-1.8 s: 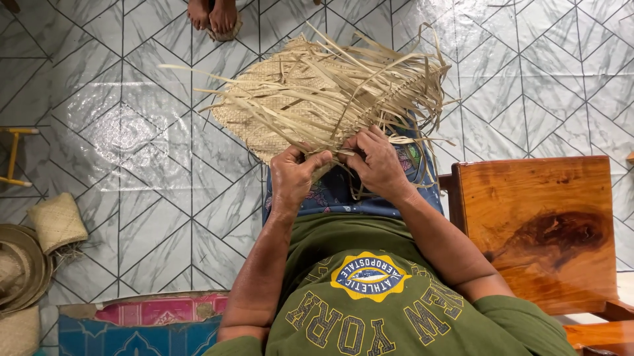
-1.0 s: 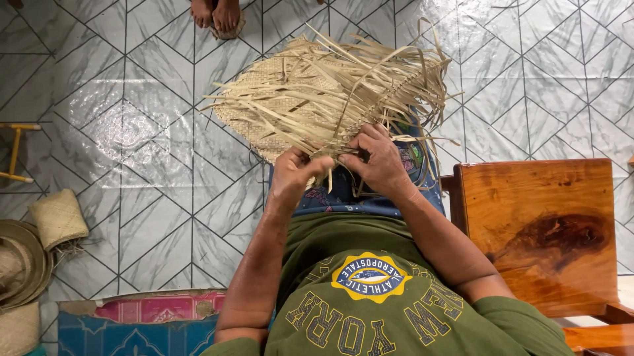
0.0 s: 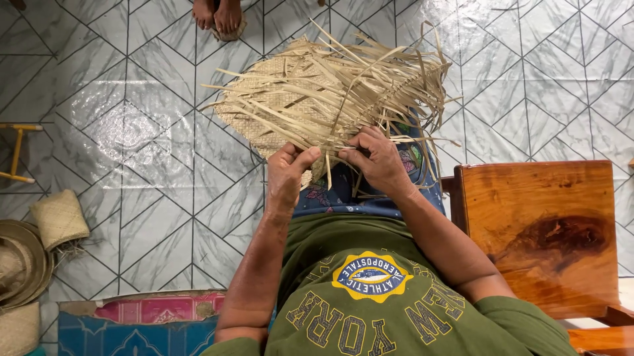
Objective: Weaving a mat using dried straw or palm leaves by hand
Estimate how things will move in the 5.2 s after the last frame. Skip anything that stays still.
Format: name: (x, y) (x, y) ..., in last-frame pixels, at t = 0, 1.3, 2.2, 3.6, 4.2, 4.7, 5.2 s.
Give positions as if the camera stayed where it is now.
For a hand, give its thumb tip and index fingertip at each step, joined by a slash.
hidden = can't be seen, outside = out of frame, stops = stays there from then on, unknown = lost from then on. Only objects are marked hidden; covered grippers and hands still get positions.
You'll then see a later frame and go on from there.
partly woven straw mat: (324, 103) (322, 101) (330, 112) (331, 107) (332, 106) (333, 104) (334, 112)
left hand: (315, 149)/(314, 149) (319, 156)/(309, 147) (333, 167)/(326, 155) (315, 147)/(310, 172) (323, 143)/(314, 176) (324, 151)/(321, 153) (328, 148)/(319, 181)
right hand: (340, 151)/(347, 149) (360, 157)/(361, 148) (350, 162)/(354, 157) (350, 137)/(333, 126) (366, 161)/(347, 154) (370, 161)/(349, 152) (358, 166)/(348, 159)

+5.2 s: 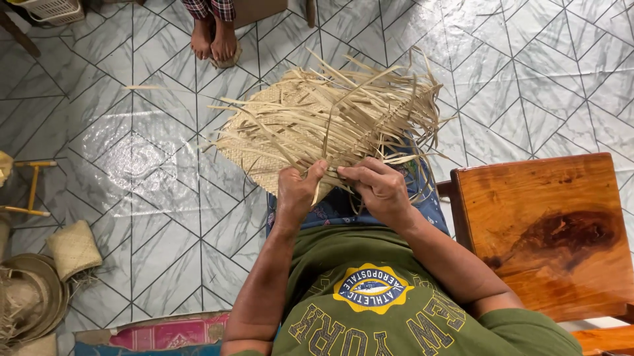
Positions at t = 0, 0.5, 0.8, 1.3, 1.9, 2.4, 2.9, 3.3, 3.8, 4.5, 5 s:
partly woven straw mat: (322, 127) (325, 118) (325, 119) (321, 119) (320, 118) (320, 116) (319, 116) stops
left hand: (320, 161)/(314, 194) (325, 192)/(318, 200) (326, 160)/(330, 152) (318, 169)/(312, 169) (318, 169)/(314, 169) (330, 168)/(334, 156) (332, 181)/(327, 177) (325, 180)/(319, 172) (318, 172)/(314, 165) (324, 178)/(322, 167) (322, 178)/(319, 166)
right hand: (349, 177)/(338, 171) (346, 164)/(346, 159) (345, 167)/(344, 163) (341, 168)/(339, 163) (340, 168)/(338, 164) (340, 169)/(339, 168) (348, 171)/(339, 170) (361, 169)/(346, 170) (365, 167)/(358, 161) (355, 164)/(352, 163) (346, 169)/(352, 170)

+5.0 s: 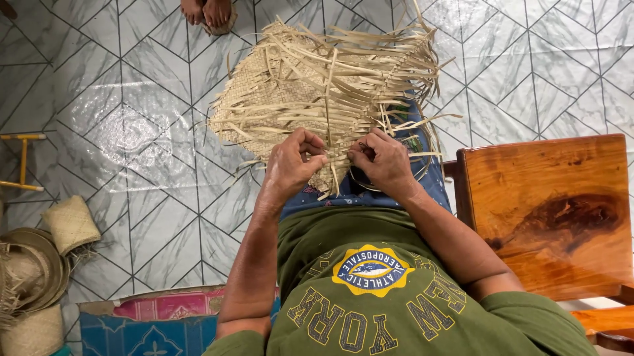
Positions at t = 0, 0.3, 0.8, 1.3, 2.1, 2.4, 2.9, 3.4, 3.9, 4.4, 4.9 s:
partly woven straw mat: (318, 94) (319, 94) (319, 95) (313, 91) (328, 139) (325, 132) (323, 126) (326, 119) (326, 115) stops
left hand: (324, 161)/(322, 149) (330, 154)/(318, 147) (340, 154)/(310, 123) (338, 161)/(331, 155) (291, 169)/(287, 184) (289, 158)/(290, 163) (300, 160)/(294, 165) (329, 168)/(318, 159) (314, 154)/(303, 182) (322, 155)/(309, 185) (323, 163)/(318, 161)
right hand: (350, 152)/(356, 153) (350, 153)/(357, 153) (353, 152)/(361, 151) (354, 150)/(359, 151) (335, 173)/(334, 154) (335, 165)/(333, 148) (339, 164)/(335, 158) (333, 159)/(342, 161) (355, 156)/(340, 144) (363, 163)/(350, 162) (359, 163)/(346, 164)

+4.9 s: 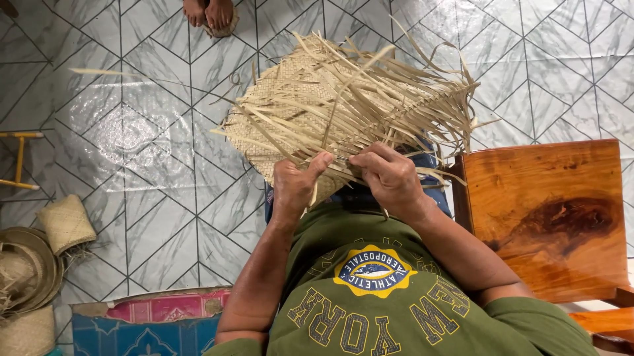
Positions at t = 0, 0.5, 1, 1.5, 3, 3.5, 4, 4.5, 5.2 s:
partly woven straw mat: (335, 112) (336, 107) (335, 106) (337, 103) (336, 100) (335, 99) stops
left hand: (326, 162)/(321, 160) (318, 176)/(302, 188) (340, 160)/(343, 154) (325, 155)/(327, 156) (324, 156)/(321, 155) (331, 155)/(323, 158) (324, 161)/(318, 156) (329, 167)/(317, 169) (328, 161)/(320, 161)
right hand: (363, 162)/(350, 163) (355, 154)/(350, 152) (351, 158)/(350, 154) (347, 159)/(347, 155) (343, 157)/(343, 154) stops

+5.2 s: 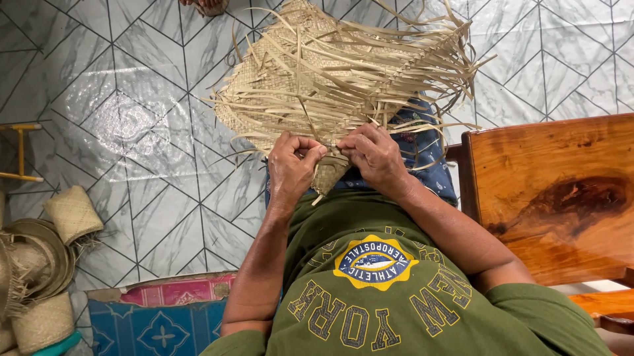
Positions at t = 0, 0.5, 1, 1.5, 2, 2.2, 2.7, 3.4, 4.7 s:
left hand: (327, 150)/(320, 151) (334, 150)/(321, 148) (332, 150)/(329, 149) (317, 170)/(307, 166) (333, 157)/(324, 144) (335, 159)/(323, 147) (333, 159)/(322, 148) (319, 154)/(309, 144) (312, 144)/(314, 143)
right hand: (340, 149)/(343, 148) (341, 148)/(341, 148) (342, 148)/(338, 147) (346, 142)/(339, 139) (346, 148)/(337, 138) (351, 146)/(336, 140) (354, 145)/(343, 140) (364, 144)/(362, 144) (316, 136)/(319, 130)

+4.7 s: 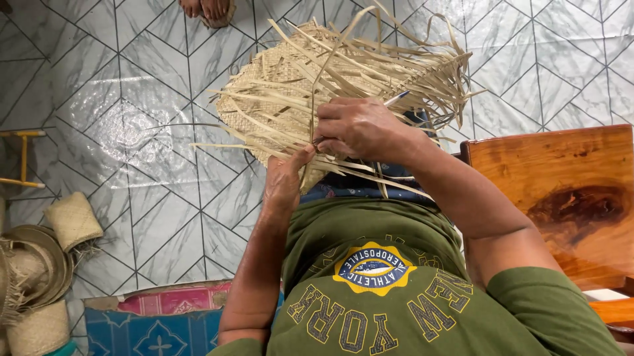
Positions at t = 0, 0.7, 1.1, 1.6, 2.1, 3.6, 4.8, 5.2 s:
partly woven straw mat: (330, 97) (329, 95) (327, 92) (328, 89) (326, 88) (326, 86) (326, 91) (340, 129)
left hand: (315, 150)/(317, 149) (307, 153)/(307, 154) (328, 159)/(319, 142) (330, 146)/(321, 134) (335, 144)/(322, 162) (350, 160)/(336, 165) (327, 155)/(312, 140) (337, 181)/(326, 163)
right hand: (319, 142)/(322, 136) (331, 149)/(339, 142) (346, 156)/(350, 159) (352, 154)/(351, 151) (346, 157)/(349, 153) (349, 151)/(355, 152) (352, 144)/(351, 138) (352, 165)/(360, 157)

